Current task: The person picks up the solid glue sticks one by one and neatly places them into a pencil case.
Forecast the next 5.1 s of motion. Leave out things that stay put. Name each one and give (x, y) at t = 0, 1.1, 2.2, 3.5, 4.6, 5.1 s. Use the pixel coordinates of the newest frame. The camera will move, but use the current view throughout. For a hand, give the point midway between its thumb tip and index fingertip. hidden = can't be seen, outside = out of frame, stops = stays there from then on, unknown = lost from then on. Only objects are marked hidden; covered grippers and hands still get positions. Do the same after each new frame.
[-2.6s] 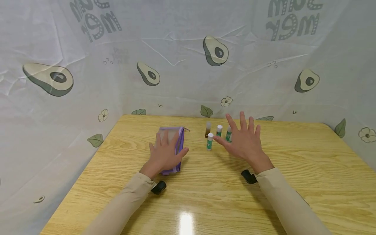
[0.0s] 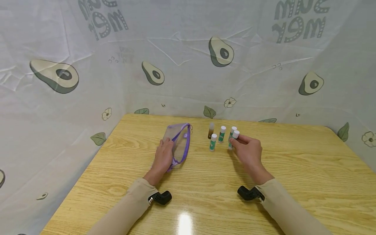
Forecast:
green glue stick with white cap: (233, 139) (231, 120) (220, 113) (215, 109) (208, 112) (194, 118)
right hand: (236, 137) (234, 117) (223, 111) (217, 107) (210, 108) (196, 114)

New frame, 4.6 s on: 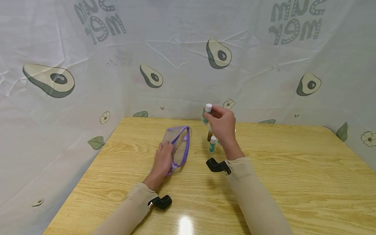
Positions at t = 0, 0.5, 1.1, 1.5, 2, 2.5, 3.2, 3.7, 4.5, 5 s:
green glue stick with white cap: (207, 114) (193, 121) (186, 124) (186, 125) (187, 126) (187, 127) (187, 131) (185, 134) (185, 136) (185, 139)
right hand: (209, 110) (195, 117) (188, 120) (187, 121) (189, 120) (189, 123) (188, 126) (188, 129) (188, 131) (188, 134)

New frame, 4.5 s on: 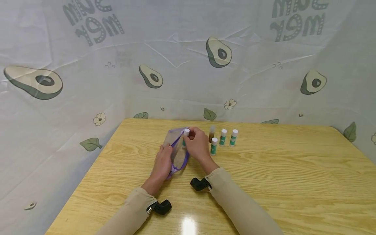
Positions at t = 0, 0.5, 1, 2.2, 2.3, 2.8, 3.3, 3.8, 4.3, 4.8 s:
green glue stick with white cap: (185, 138) (185, 140) (184, 144) (177, 146) stops
right hand: (188, 133) (188, 135) (190, 137) (189, 128) (188, 126) (189, 118) (195, 114) (202, 110) (213, 107) (220, 107)

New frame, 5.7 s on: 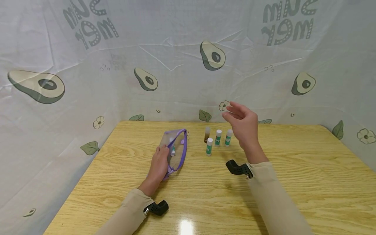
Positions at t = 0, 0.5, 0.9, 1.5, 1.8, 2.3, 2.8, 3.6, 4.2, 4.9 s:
right hand: (230, 108) (234, 106) (236, 109) (232, 120) (230, 124) (229, 127) (229, 129) (230, 132) stops

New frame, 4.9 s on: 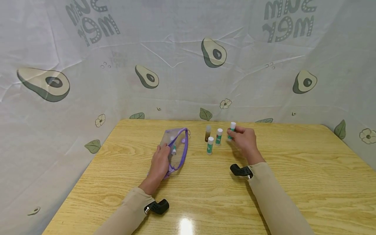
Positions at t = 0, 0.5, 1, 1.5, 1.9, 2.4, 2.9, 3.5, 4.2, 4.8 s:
green glue stick with white cap: (231, 131) (232, 126) (233, 118) (231, 114) (225, 112) (220, 112) (210, 118) (194, 118) (188, 120) (183, 134)
right hand: (233, 129) (234, 123) (234, 116) (232, 112) (227, 110) (221, 111) (211, 115) (194, 117) (188, 120) (184, 132)

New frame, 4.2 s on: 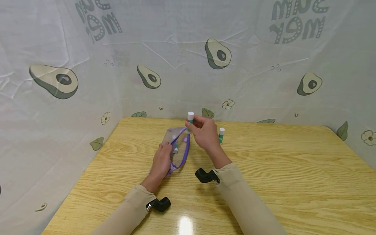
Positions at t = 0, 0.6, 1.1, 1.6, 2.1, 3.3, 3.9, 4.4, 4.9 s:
green glue stick with white cap: (190, 121) (184, 134) (185, 139) (187, 143) (180, 147) stops
right hand: (190, 121) (185, 131) (187, 137) (189, 140) (191, 139) (194, 127) (205, 119) (211, 117) (216, 114)

